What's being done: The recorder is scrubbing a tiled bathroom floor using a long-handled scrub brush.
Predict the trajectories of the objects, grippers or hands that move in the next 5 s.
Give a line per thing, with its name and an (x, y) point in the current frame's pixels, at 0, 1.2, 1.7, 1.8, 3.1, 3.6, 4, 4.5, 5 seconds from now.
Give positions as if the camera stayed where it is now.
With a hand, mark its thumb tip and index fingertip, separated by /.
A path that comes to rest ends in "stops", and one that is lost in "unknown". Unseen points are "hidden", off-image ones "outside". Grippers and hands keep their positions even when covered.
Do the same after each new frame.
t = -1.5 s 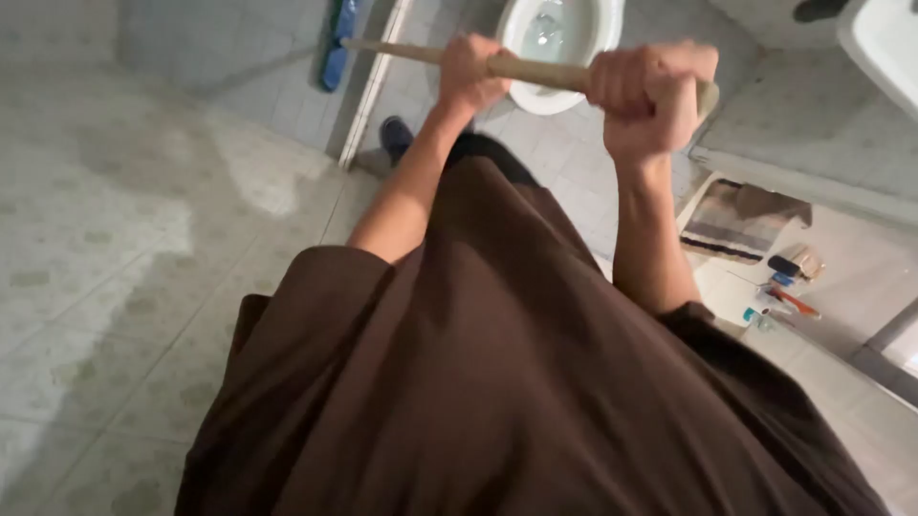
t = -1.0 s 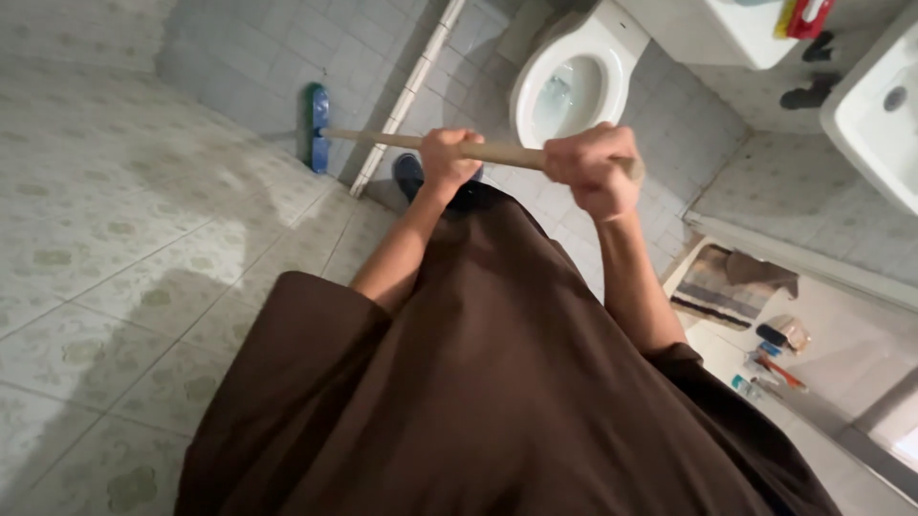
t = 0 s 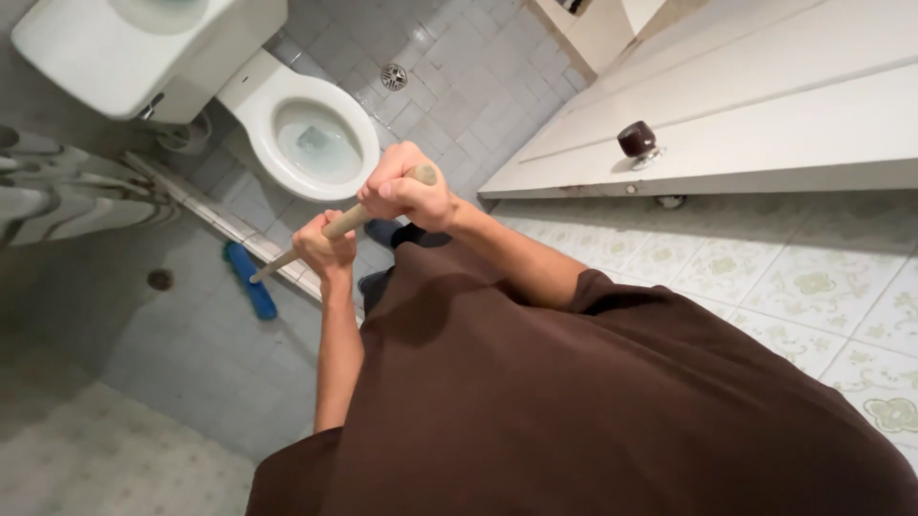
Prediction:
blue scrub brush with long wooden handle: (341, 225) (271, 210) (207, 161) (177, 157) (180, 46) (136, 30) outside (167, 116) (164, 171)
left hand: (332, 209)/(337, 226) (281, 211)/(270, 211) (216, 156)/(209, 169) (201, 152)/(194, 163) (181, 40)/(173, 58) (125, 25)/(141, 33) (174, 1)/(160, 2) (190, 118)/(192, 124) (182, 147)/(177, 140)
right hand: (386, 191)/(415, 205) (318, 216)/(338, 229) (265, 162)/(298, 159) (237, 154)/(262, 154) (246, 28)/(248, 39) outside/(207, 2) outside (132, 10)/(153, 14) (123, 91)/(160, 90)

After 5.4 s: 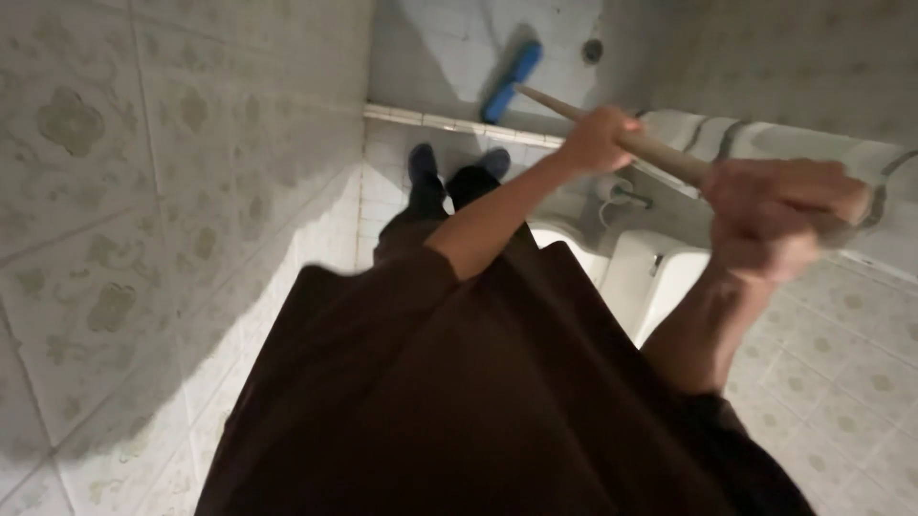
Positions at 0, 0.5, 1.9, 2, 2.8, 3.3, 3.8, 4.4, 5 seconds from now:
blue scrub brush with long wooden handle: (645, 148) (634, 147) (595, 121) (579, 122) (583, 173) (549, 168) (520, 168) (503, 177) (507, 172)
left hand: (638, 149)/(640, 136) (616, 139)/(617, 132) (579, 110)/(572, 114) (563, 112)/(558, 119) (570, 168)/(559, 170) (555, 152)/(532, 162) (553, 157)/(523, 161) (549, 154)/(519, 155) (541, 159)/(512, 160)
right hand: (735, 189)/(734, 224) (757, 192)/(765, 213) unknown

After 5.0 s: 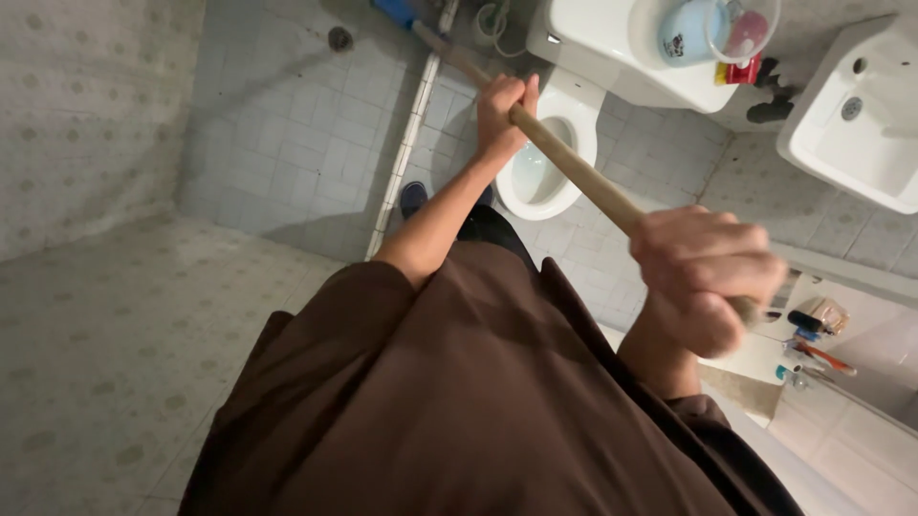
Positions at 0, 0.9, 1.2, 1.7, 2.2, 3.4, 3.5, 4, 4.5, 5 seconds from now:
blue scrub brush with long wooden handle: (536, 132) (558, 126) (587, 117) (526, 58) (461, 37) (555, 16) (601, 55) (595, 54) (592, 45) (543, 57)
left hand: (538, 77)/(520, 107) (560, 119)/(529, 132) (589, 84)/(556, 112) (530, 37)/(495, 61) (472, 21)/(456, 41) (553, 26)/(540, 32) (590, 47)/(577, 55) (587, 54)/(572, 63) (586, 58)/(568, 65) (546, 58)/(532, 63)
right hand: (707, 295)/(699, 309) (752, 175)/(724, 211) (868, 279)/(846, 318) (691, 172)/(678, 176) (530, 115)/(539, 121) (652, 78)/(646, 112) (721, 107)/(694, 144) (702, 77)/(689, 102) (673, 80)/(659, 109) (607, 106)/(607, 134)

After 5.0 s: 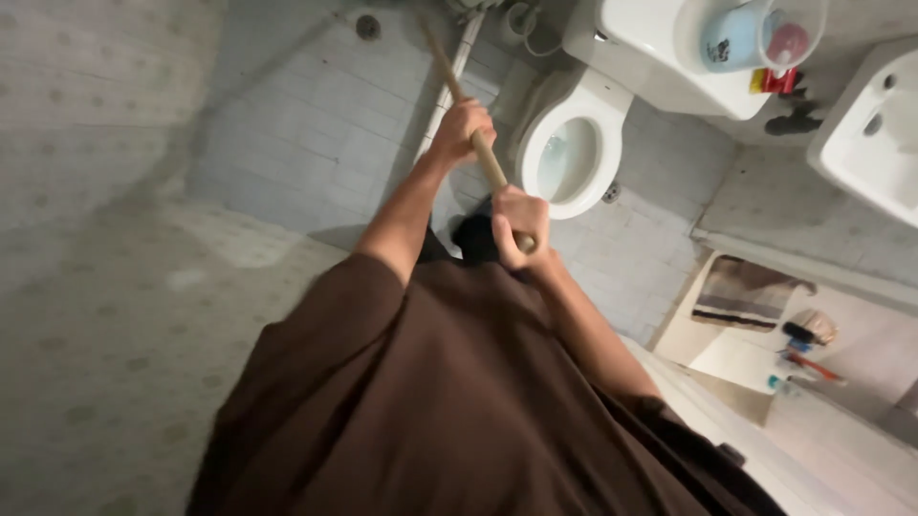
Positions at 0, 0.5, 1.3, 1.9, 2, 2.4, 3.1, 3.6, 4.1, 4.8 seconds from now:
blue scrub brush with long wooden handle: (480, 148) (498, 162) (492, 177) (465, 134) (481, 145) (478, 75) (449, 6) (415, 23) (517, 3) outside
left hand: (497, 135)/(485, 138) (511, 146)/(499, 155) (504, 167)/(493, 185) (490, 110)/(469, 127) (501, 117)/(482, 132) (480, 43)/(468, 71) outside/(432, 16) outside/(405, 8) outside outside
right hand: (517, 214)/(522, 234) (536, 237)/(538, 251) (611, 143)/(619, 194) (504, 203)/(504, 207) (529, 202)/(524, 210) (581, 149)/(591, 151) (555, 69)/(565, 73) (480, 101)/(500, 100) (634, 148)/(655, 144) outside

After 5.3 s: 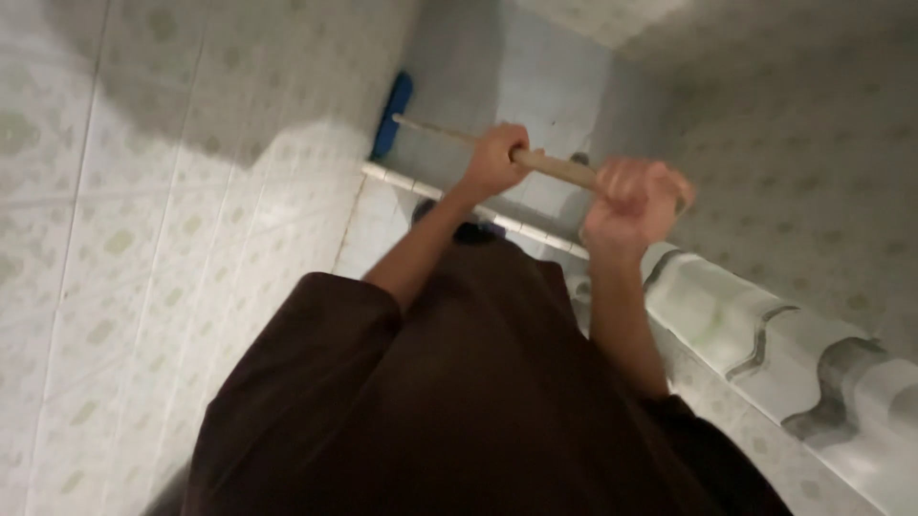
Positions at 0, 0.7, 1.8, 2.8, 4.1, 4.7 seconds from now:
blue scrub brush with long wooden handle: (534, 161) (495, 175) (511, 118) (525, 65) (506, 67) (513, 76)
left hand: (542, 151)/(521, 153) (495, 163)/(493, 169) (495, 114)/(496, 113) (527, 54)/(519, 57) (526, 71)/(506, 91) (528, 70)/(509, 83)
right hand: (658, 169)/(640, 204) (671, 208)/(655, 211) (584, 145)/(573, 165) (547, 100)/(554, 122) (511, 87)/(533, 109) (509, 100)/(525, 127)

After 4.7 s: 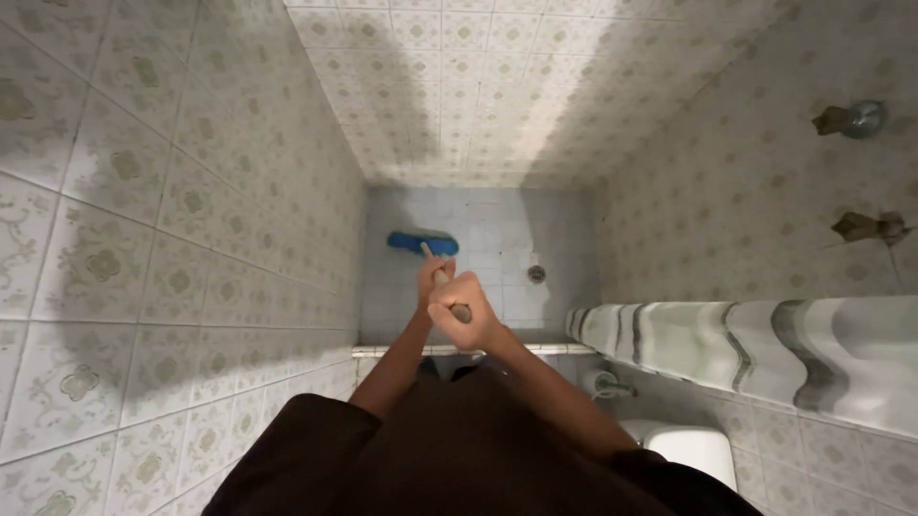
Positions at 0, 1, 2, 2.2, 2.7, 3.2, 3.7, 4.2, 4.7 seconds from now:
blue scrub brush with long wooden handle: (439, 277) (442, 223) (442, 206) (440, 188) (438, 177) (472, 212) (523, 231) (573, 286) (565, 349)
left hand: (453, 259)/(443, 273) (444, 202)/(436, 220) (461, 191)/(459, 205) (466, 191)/(461, 207) (465, 189)/(458, 202) (469, 226)/(468, 233) (510, 212)/(500, 225) (574, 277)/(569, 278) (564, 338)/(550, 332)
right hand: (435, 308)/(455, 319) (460, 294)/(486, 297) (451, 252)/(457, 254) (437, 253)/(454, 253) (432, 227)/(446, 234) (461, 271)/(469, 267) (518, 349)/(534, 343) (579, 372)/(582, 376) (597, 442)/(592, 445)

